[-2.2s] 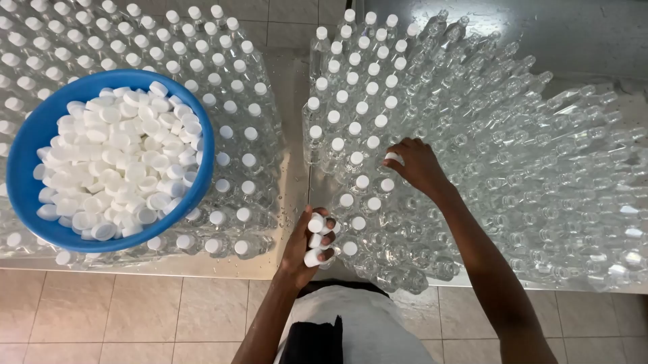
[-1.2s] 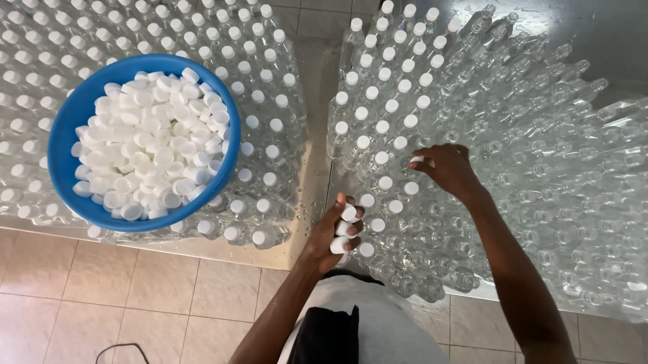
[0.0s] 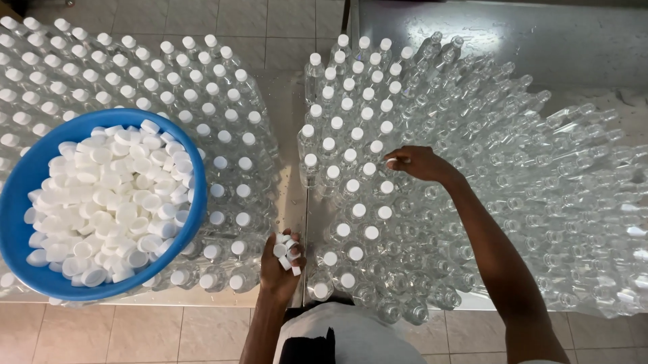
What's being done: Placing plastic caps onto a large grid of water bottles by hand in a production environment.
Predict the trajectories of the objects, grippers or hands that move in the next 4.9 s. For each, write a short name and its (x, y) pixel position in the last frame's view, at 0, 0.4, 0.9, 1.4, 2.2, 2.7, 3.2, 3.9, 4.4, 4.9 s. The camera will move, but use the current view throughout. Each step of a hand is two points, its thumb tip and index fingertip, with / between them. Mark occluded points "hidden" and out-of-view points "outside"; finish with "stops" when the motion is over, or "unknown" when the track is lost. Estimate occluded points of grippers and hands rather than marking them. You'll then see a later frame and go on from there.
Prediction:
handful of white caps: (287, 253) (305, 243) (328, 258) (295, 256) (306, 246) (318, 248) (306, 251) (298, 248) (309, 240) (304, 245)
white bottle cap: hidden hidden (333, 236) (410, 131) stops
white bottle cap: hidden hidden hidden hidden hidden (323, 219) (386, 133) (407, 113) stops
left hand: (274, 236)/(288, 233) (293, 218)/(312, 219) (320, 222)/(342, 248) (296, 233)/(302, 227) (306, 219)/(309, 227) (310, 211)/(335, 211) (290, 218)/(301, 245) (294, 223)/(297, 232) (322, 227)/(315, 232) (337, 238)/(333, 234)
right hand: (388, 162)/(385, 159) (385, 165)/(384, 162) (333, 248)/(319, 231) (401, 135)/(405, 125) (405, 131)/(401, 133) (343, 206)/(337, 188) (379, 141)/(381, 120) (404, 109)/(399, 112) (401, 112)/(413, 100) (333, 249)/(318, 235)

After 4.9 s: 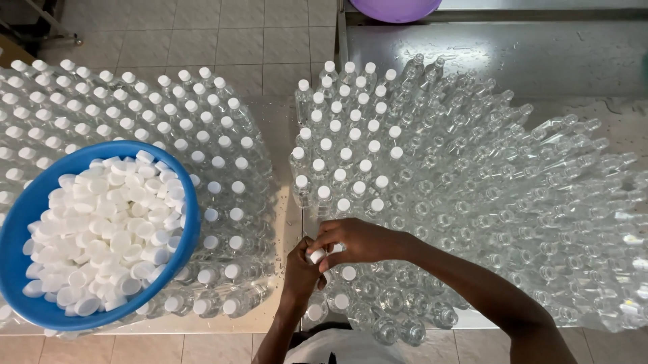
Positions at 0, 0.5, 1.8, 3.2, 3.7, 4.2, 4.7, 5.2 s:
handful of white caps: (296, 267) (292, 272) (316, 238) (352, 279) (373, 279) (394, 271) (423, 261) (408, 259)
white bottle cap: (318, 256) (371, 123) (383, 107) (400, 100) stops
white bottle cap: hidden hidden hidden (413, 81) (401, 87) (402, 88) (410, 84) (410, 84)
white bottle cap: hidden hidden hidden hidden hidden hidden (428, 228) (421, 77)
left hand: (330, 259)/(325, 255) (302, 250)/(295, 242) (315, 218)/(321, 223) (330, 261)/(339, 259) (354, 260)/(359, 258) (373, 249)/(382, 231) (406, 227)/(422, 225) (402, 246)/(393, 225)
right hand: (323, 271)/(309, 256) (375, 118)/(367, 113) (381, 112)/(379, 98) (402, 85)/(415, 89) (400, 82)/(396, 87) (400, 84)/(396, 87) (436, 249)/(406, 231) (411, 82)/(405, 76)

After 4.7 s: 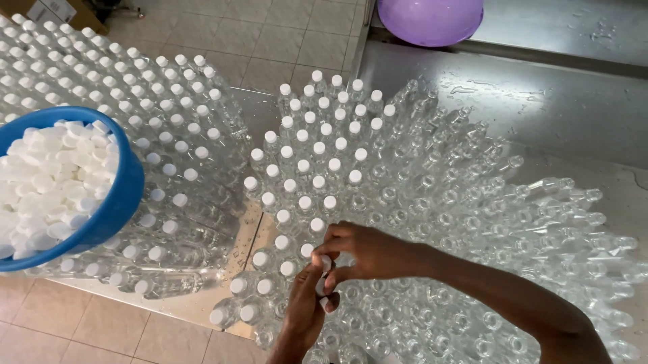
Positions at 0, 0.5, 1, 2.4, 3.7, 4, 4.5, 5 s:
handful of white caps: (324, 296) (317, 290) (301, 293) (321, 262) (302, 278) hidden hidden hidden
white bottle cap: (325, 263) (389, 103) (400, 96) stops
white bottle cap: hidden hidden hidden (356, 170) (410, 85) stops
white bottle cap: hidden hidden hidden hidden hidden (313, 262) (348, 252) (426, 94)
left hand: (315, 255)/(339, 258) (314, 274)/(316, 251) (294, 265)/(299, 260) (316, 254)/(318, 245) (301, 276)/(303, 266) (308, 267)/(310, 251) (342, 260)/(342, 240) (316, 267)/(326, 255)
right hand: (327, 287)/(314, 260) (384, 106)/(381, 98) (400, 93)/(398, 93) (355, 170)/(347, 165) (410, 78)/(405, 81) (406, 75)/(409, 75) (350, 276)/(330, 251) (412, 111)/(419, 101)

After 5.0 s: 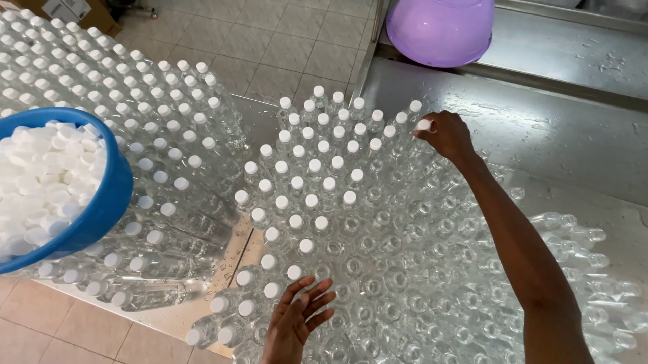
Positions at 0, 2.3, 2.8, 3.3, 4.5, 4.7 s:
handful of white caps: hidden hidden (46, 187) outside (198, 304) (192, 305)
left hand: (300, 293)/(312, 280) (78, 204)/(50, 183) (70, 188)/(58, 174) outside (191, 278)/(216, 262) (184, 278)/(215, 261)

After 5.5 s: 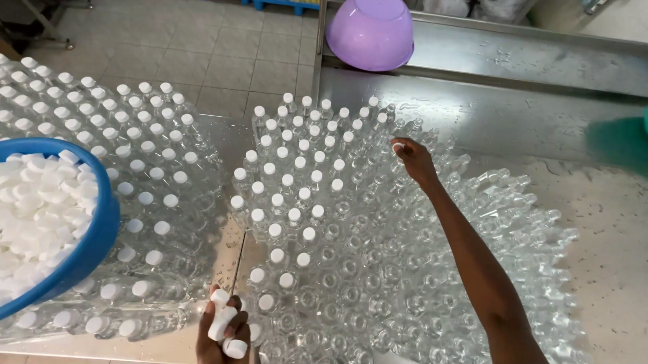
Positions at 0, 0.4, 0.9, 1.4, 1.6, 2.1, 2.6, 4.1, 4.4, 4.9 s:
handful of white caps: (226, 323) (284, 323) (302, 305) (322, 291) (334, 300) (333, 302) (310, 311) (351, 301) (343, 300) (320, 313)
white bottle cap: (398, 148) (380, 133) (380, 137) (386, 134) stops
white bottle cap: hidden hidden hidden hidden (332, 291) (367, 198) (390, 107) stops
white bottle cap: hidden hidden hidden hidden hidden hidden hidden (351, 265) (352, 180) (367, 142)
left hand: (211, 307)/(218, 291) (269, 306)/(273, 292) (289, 286)/(291, 274) (315, 269)/(317, 257) (327, 268)/(329, 257) (324, 278)/(329, 266) (296, 292)/(301, 279) (342, 269)/(348, 268) (333, 275)/(342, 263) (310, 290)/(316, 276)
right hand: (395, 147)/(390, 143) (378, 130)/(375, 131) (380, 135)/(376, 134) (356, 239)/(351, 232) (339, 305)/(329, 288) (367, 204)/(360, 192) (387, 105)/(385, 105) (357, 276)/(339, 264) (355, 188)/(345, 176) (362, 137)/(369, 148)

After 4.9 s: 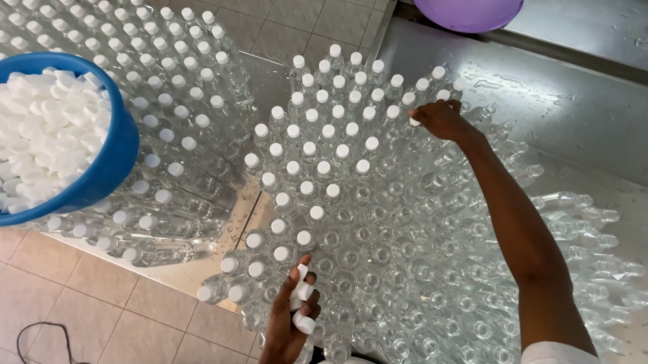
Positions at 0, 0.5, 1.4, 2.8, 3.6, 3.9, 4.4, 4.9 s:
handful of white caps: (302, 297) (318, 294) (330, 316) (341, 331) (326, 327) (326, 319) (331, 319) (321, 341)
white bottle cap: hidden hidden (377, 161) (393, 132) stops
white bottle cap: hidden hidden hidden (333, 308) (413, 143) (413, 145) (412, 147) (408, 164)
white bottle cap: hidden hidden hidden hidden hidden hidden (333, 296) (329, 312)
left hand: (296, 273)/(310, 257) (310, 268)/(329, 255) (321, 274)/(342, 291) (312, 270)/(352, 309) (330, 286)/(337, 304) (330, 282)/(337, 299) (340, 297)/(344, 291) (326, 291)/(334, 294)
right hand: (410, 113)/(416, 127) (411, 116)/(407, 117) (373, 170)/(367, 158) (340, 323)/(333, 296) (410, 137)/(410, 143) (410, 141)/(405, 140) (407, 139)/(404, 139) (329, 331)/(324, 304)

